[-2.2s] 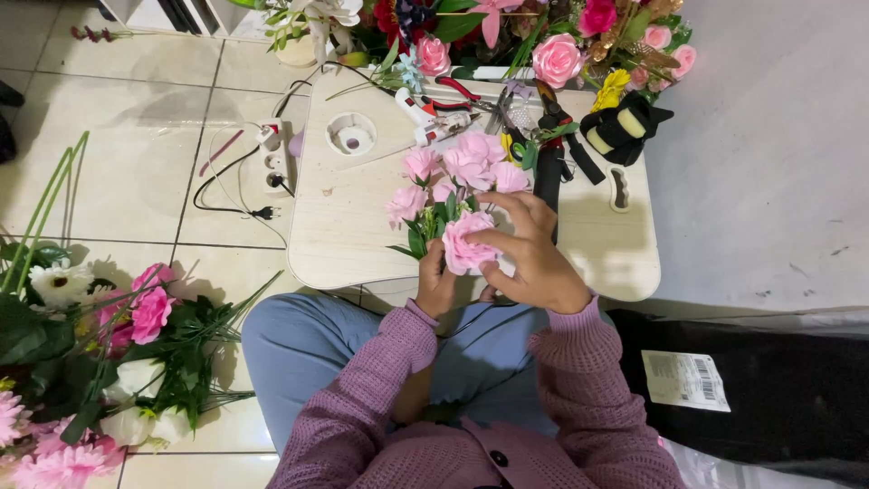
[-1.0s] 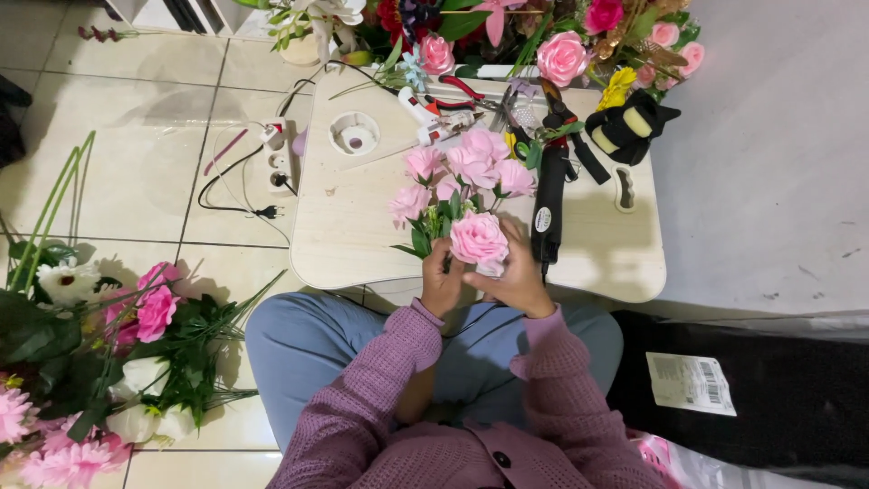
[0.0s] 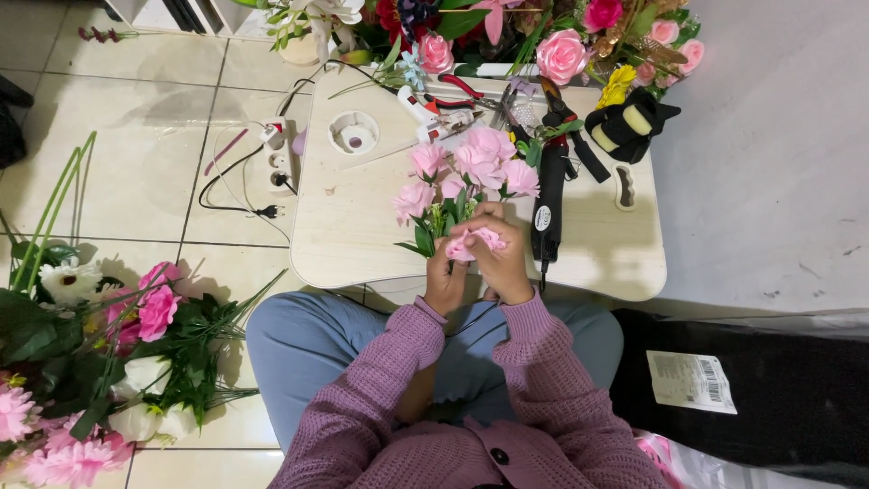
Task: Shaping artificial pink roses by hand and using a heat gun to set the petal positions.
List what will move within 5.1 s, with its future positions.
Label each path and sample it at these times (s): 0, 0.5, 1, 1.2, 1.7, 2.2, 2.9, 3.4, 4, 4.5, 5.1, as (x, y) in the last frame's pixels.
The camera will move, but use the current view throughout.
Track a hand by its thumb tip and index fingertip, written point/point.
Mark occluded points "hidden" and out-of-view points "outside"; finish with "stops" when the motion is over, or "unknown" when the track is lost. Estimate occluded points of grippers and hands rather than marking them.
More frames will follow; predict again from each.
left hand: (465, 256)/(473, 249) (463, 249)/(468, 239) (466, 254)/(471, 241) (467, 252)/(471, 240) (473, 256)/(477, 243) (472, 257)/(476, 243) (464, 252)/(470, 240) (462, 251)/(468, 241) (469, 257)/(475, 248) (459, 248)/(465, 238) (463, 247)/(467, 232)
right hand: (464, 238)/(452, 228) (507, 259)/(484, 226) (469, 262)/(472, 261) (479, 251)/(482, 242) (480, 258)/(481, 247) (502, 256)/(485, 238) (503, 259)/(482, 245) (509, 243)/(496, 237) (502, 242)/(511, 248) (505, 230)/(516, 218) (491, 235)/(505, 205)

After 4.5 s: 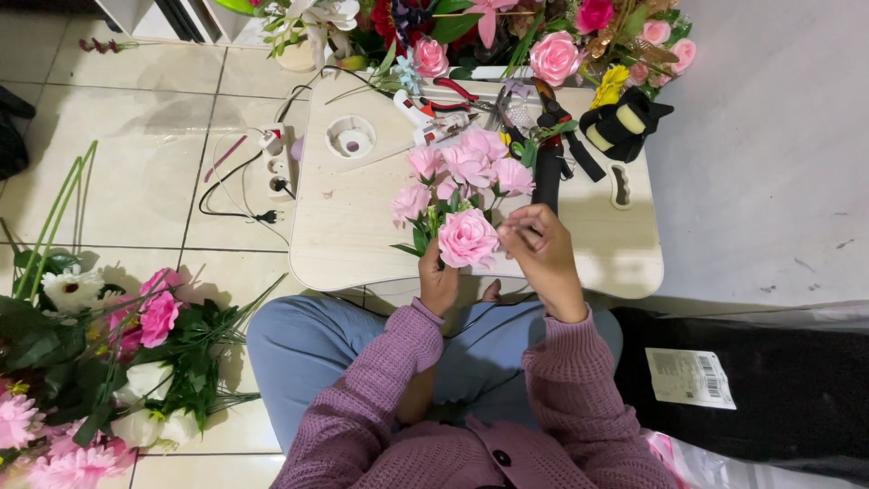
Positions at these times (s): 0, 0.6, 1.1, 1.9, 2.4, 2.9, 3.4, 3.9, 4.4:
left hand: (456, 248)/(462, 238) (460, 247)/(463, 233) (458, 246)/(461, 232) (466, 253)/(471, 247) (470, 260)/(477, 253) (470, 257)/(477, 250) (464, 250)/(470, 241) stops
right hand: (500, 229)/(511, 217) (487, 234)/(500, 204) (484, 249)/(486, 249) (481, 241)/(480, 201) (495, 252)/(479, 229) (485, 245)/(469, 229) (469, 236)/(474, 243) (473, 233)/(471, 226) (454, 273)/(484, 234)

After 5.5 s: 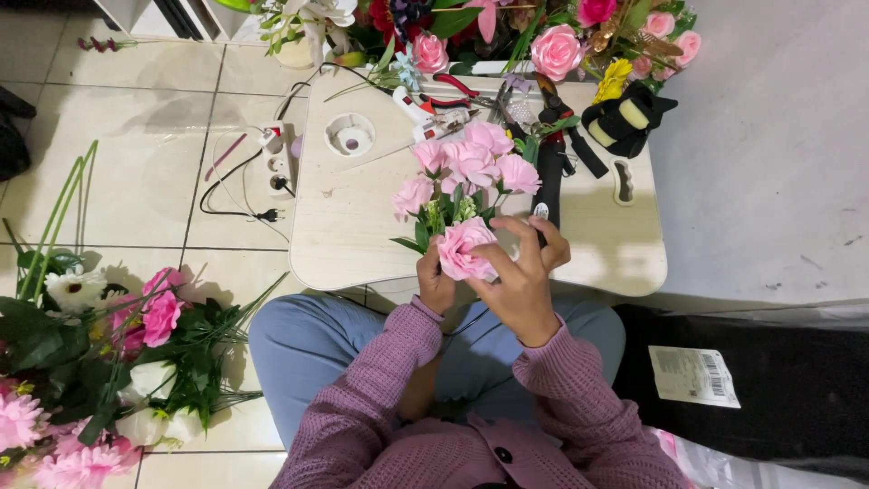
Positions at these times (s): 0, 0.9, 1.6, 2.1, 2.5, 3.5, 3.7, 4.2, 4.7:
bunch of light pink artificial roses: (462, 197) (459, 194) (464, 196) (460, 193) (457, 190) (446, 187) stops
black heat gun with red nozzle: (547, 196) (547, 196) (547, 196) (547, 196) (547, 196) (601, 259) (605, 265) (595, 308) (545, 351)
left hand: (456, 257)/(464, 247) (457, 253)/(460, 251) (462, 251)/(468, 251) (452, 251)/(454, 238) (445, 243)/(452, 242) (440, 238)/(442, 235) (442, 239)/(444, 236) (444, 238)/(444, 235) (449, 238)/(446, 242)
right hand: (462, 265)/(470, 252) (469, 256)/(480, 233) (467, 257)/(477, 244) (474, 258)/(491, 218) (495, 225)/(507, 198) (612, 267)/(616, 232) (616, 310)/(621, 231) (629, 394)/(610, 257) (602, 433)/(554, 301)

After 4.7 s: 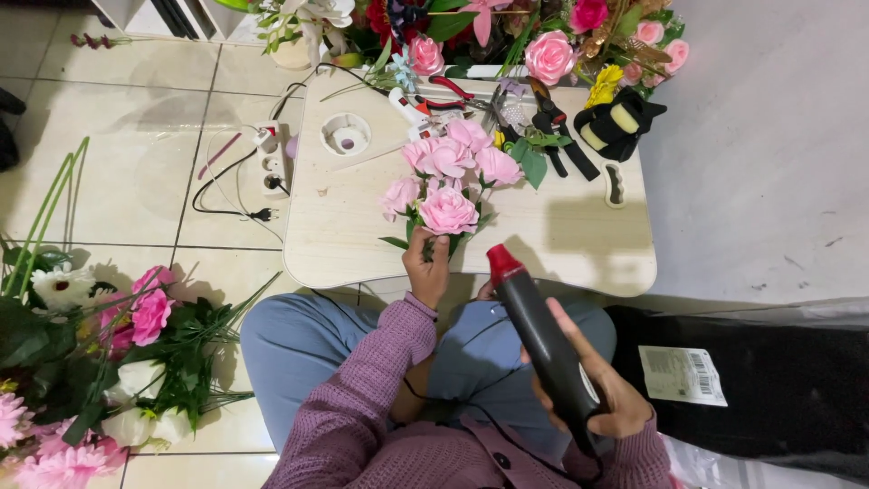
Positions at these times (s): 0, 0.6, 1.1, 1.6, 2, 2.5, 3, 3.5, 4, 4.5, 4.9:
black heat gun with red nozzle: (543, 342) (542, 342) (533, 331) (534, 342) (532, 341) (534, 342) (530, 335) (519, 342) (516, 337) (532, 335) (530, 345)
right hand: (596, 427)/(549, 298) (592, 421)/(546, 290) (587, 417)/(539, 283) (591, 423)/(542, 293) (582, 421)/(538, 293) (584, 421)/(538, 293) (577, 410)/(537, 289) (570, 425)/(526, 302) (562, 422)/(521, 294) (577, 420)/(539, 292) (580, 428)/(535, 302)

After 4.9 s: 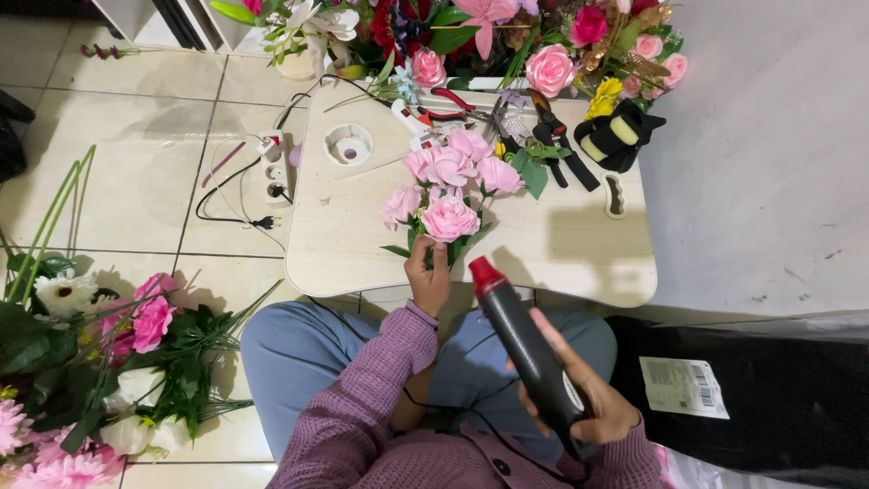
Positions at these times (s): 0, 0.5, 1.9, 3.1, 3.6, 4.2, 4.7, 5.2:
black heat gun with red nozzle: (528, 349) (529, 353) (541, 212) (534, 199) stops
right hand: (579, 433)/(534, 307) (583, 447)/(534, 311) (519, 251)/(553, 203) (469, 219)/(473, 216) (432, 236)/(450, 230) (448, 254)/(465, 212) (460, 256)/(482, 229) (544, 220)/(538, 227)

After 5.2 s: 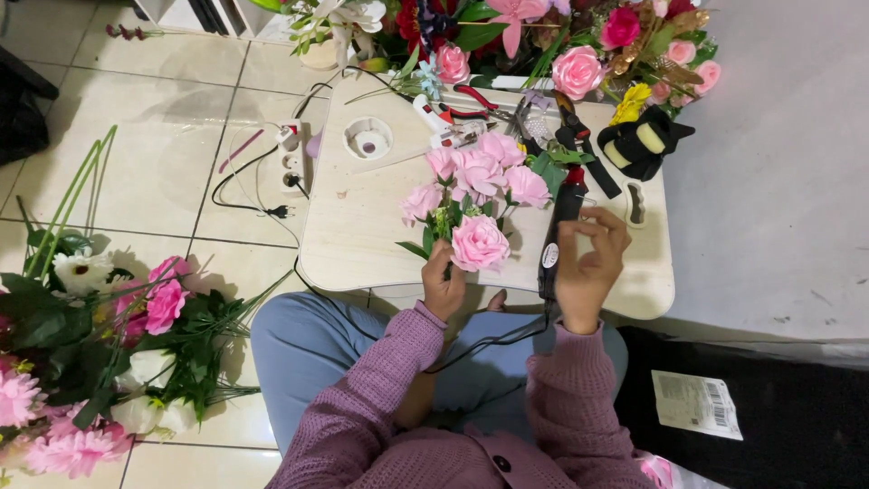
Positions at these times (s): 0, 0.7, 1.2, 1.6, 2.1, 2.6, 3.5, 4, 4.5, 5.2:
right hand: (567, 226)/(560, 233) (495, 246)/(491, 235) (524, 247)/(502, 249) (511, 246)/(498, 236) (505, 256)/(478, 251) (492, 257)/(494, 250) (483, 267)/(488, 255) (493, 258)/(483, 249) (502, 250)/(493, 248) (473, 287)/(487, 251)

